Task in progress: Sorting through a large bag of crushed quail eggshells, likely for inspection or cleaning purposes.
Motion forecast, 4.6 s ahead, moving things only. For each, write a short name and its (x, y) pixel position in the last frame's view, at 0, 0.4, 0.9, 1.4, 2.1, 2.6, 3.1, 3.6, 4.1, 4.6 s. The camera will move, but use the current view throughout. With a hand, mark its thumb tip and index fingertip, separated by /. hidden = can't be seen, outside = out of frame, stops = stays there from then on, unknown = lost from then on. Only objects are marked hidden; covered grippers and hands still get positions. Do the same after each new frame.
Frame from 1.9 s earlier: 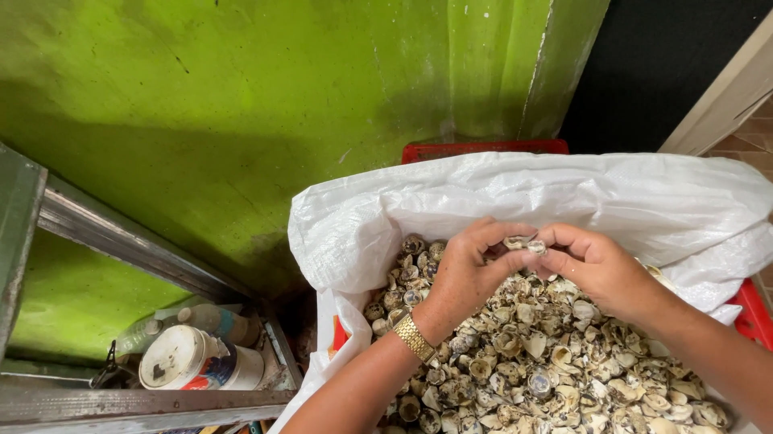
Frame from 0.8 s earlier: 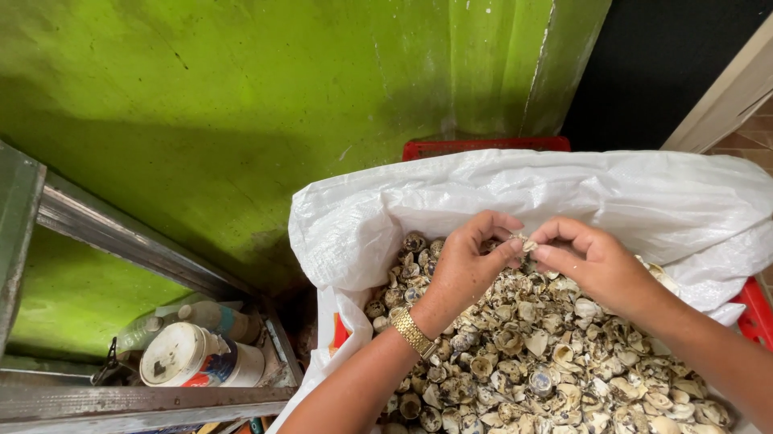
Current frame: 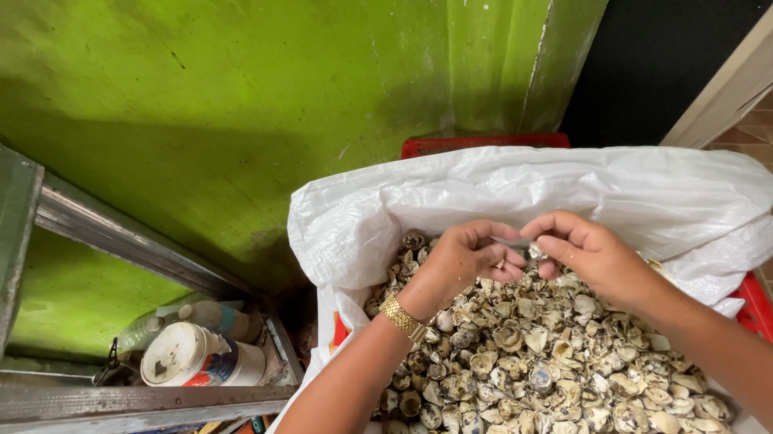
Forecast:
quail eggshell pieces: hidden hidden hidden hidden (537, 247) (523, 245) (523, 243) (532, 238) (523, 242) (518, 252)
left hand: (505, 247)/(522, 244) (482, 240)/(501, 236) (488, 264)/(508, 257) (488, 267)/(496, 259) (546, 258)/(543, 229) (535, 259)/(536, 229) (547, 259)/(531, 229) (527, 242)/(523, 230) (524, 239)/(524, 241) (513, 241)/(518, 246)
right hand: (540, 247)/(522, 241) (549, 236)/(533, 247) (544, 266)/(528, 278) (523, 268)/(510, 264) (548, 233)/(533, 234) (530, 239)/(526, 251) (537, 227)/(531, 246) (549, 223)/(518, 227) (531, 232)/(524, 231) (516, 251)/(505, 233)

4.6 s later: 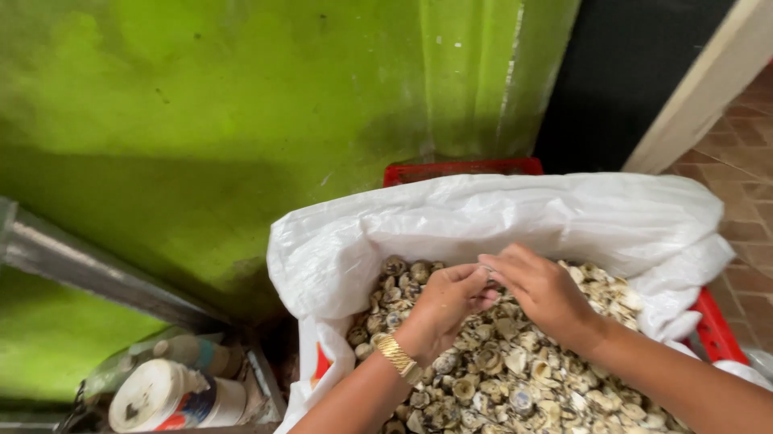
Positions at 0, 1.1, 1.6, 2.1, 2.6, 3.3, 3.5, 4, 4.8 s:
quail eggshell pieces: (492, 277) (495, 274) (497, 274) (498, 273) (500, 272) (508, 276) (504, 278) (504, 269) (503, 283)
left hand: (486, 267)/(492, 272) (493, 271)/(501, 266) (496, 267)/(495, 273) (497, 262)/(495, 263) (516, 278)/(517, 265) (507, 273)/(493, 287) (496, 271)/(484, 296) (491, 261)/(486, 296) (493, 261)/(501, 296)
right hand: (490, 277)/(479, 259) (496, 276)/(485, 264) (499, 268)/(495, 273) (496, 264)/(489, 273) (508, 262)/(503, 286) (515, 262)/(525, 292) (515, 271)/(500, 279) (508, 279)/(500, 265) (505, 272)/(526, 294)

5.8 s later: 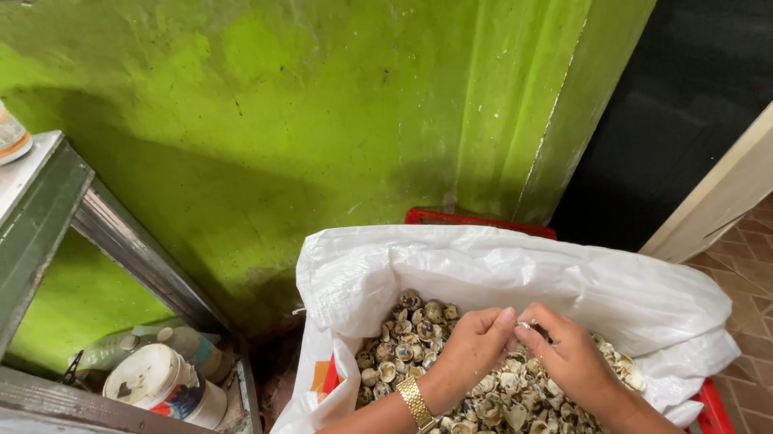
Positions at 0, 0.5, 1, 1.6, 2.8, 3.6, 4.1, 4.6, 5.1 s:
quail eggshell pieces: (522, 325) (520, 326) (517, 317) (515, 315) (539, 340) hidden hidden hidden hidden
left hand: (515, 310)/(510, 348) (514, 314)/(513, 339) (509, 322)/(522, 326) (493, 297)/(510, 306) (483, 286)/(490, 310) (472, 310)/(487, 310) (463, 313)/(469, 327) (463, 326)/(467, 329) (536, 341)/(533, 317)
right hand: (517, 329)/(518, 342) (528, 322)/(516, 343) (536, 315)/(521, 318) (543, 305)/(513, 306) (538, 324)/(522, 344) (521, 361)/(497, 348) (529, 351)/(529, 364) (520, 345)/(509, 336) (521, 326)/(511, 328)

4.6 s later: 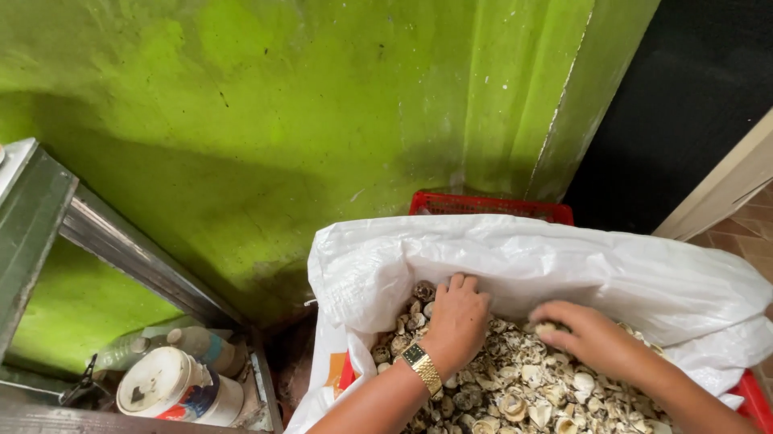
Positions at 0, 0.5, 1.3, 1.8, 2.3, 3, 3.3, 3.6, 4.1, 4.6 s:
quail eggshell pieces: (547, 328) (540, 322) (537, 347) (527, 339) (549, 322) (528, 326) (531, 328) stops
left hand: (477, 318)/(482, 320) (560, 337)/(555, 311) (514, 299)/(522, 302) (498, 299)/(513, 307) (512, 295)/(495, 318) (509, 322)/(520, 316) (519, 307)/(529, 325) (521, 312)/(537, 329) (514, 294)/(500, 321) (517, 322)/(532, 325)
right hand: (540, 335)/(527, 325) (541, 317)/(530, 319) (535, 336)/(523, 334) (536, 331)/(521, 333) (539, 334)/(528, 328) (543, 327)/(520, 318) (544, 315)/(538, 335) (541, 317)/(540, 339) (552, 305)/(570, 343) (544, 323)/(529, 320)

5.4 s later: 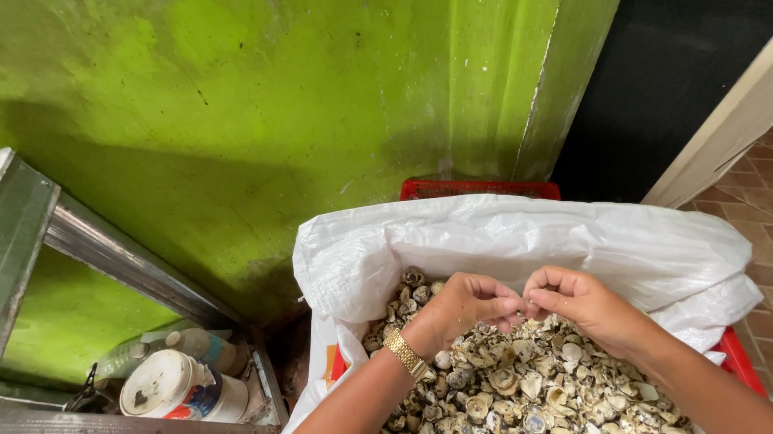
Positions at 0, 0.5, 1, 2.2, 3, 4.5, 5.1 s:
left hand: (517, 305)/(522, 309) (518, 305)/(527, 301) (514, 304)/(513, 307) (480, 275)/(494, 282) (466, 303)/(467, 310) (535, 330)/(528, 324) (515, 323)/(510, 330)
right hand: (530, 298)/(526, 306) (533, 293)/(525, 297) (532, 296)/(519, 287) (542, 288)/(528, 289) (561, 305)/(553, 300) (520, 330)/(502, 314) (519, 332)/(499, 316)

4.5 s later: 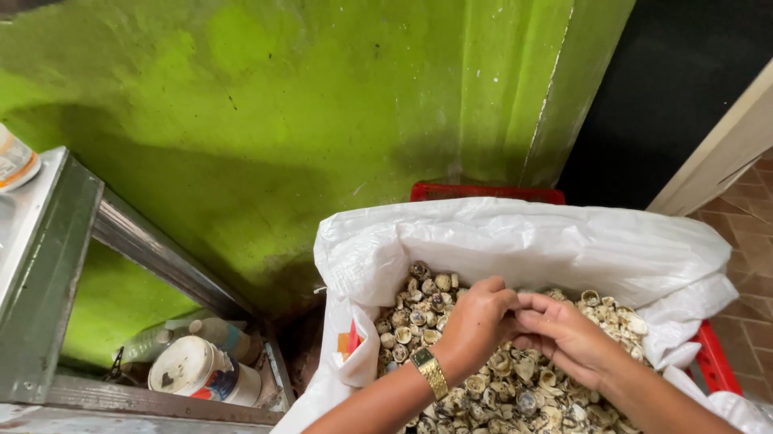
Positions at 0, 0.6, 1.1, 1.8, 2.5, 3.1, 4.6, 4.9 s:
left hand: (528, 320)/(522, 314) (511, 315)/(507, 320) (517, 318)/(516, 323) (508, 319)/(509, 321) (516, 325)/(522, 330) (510, 310)/(510, 316) (512, 309)/(503, 340) (519, 319)/(505, 340)
right hand: (515, 320)/(499, 307) (514, 322)/(497, 309) (521, 316)/(513, 329) (521, 312)/(525, 336) (521, 314)/(526, 327) (522, 316)/(517, 316) (512, 327)/(507, 329) (524, 325)/(537, 350)

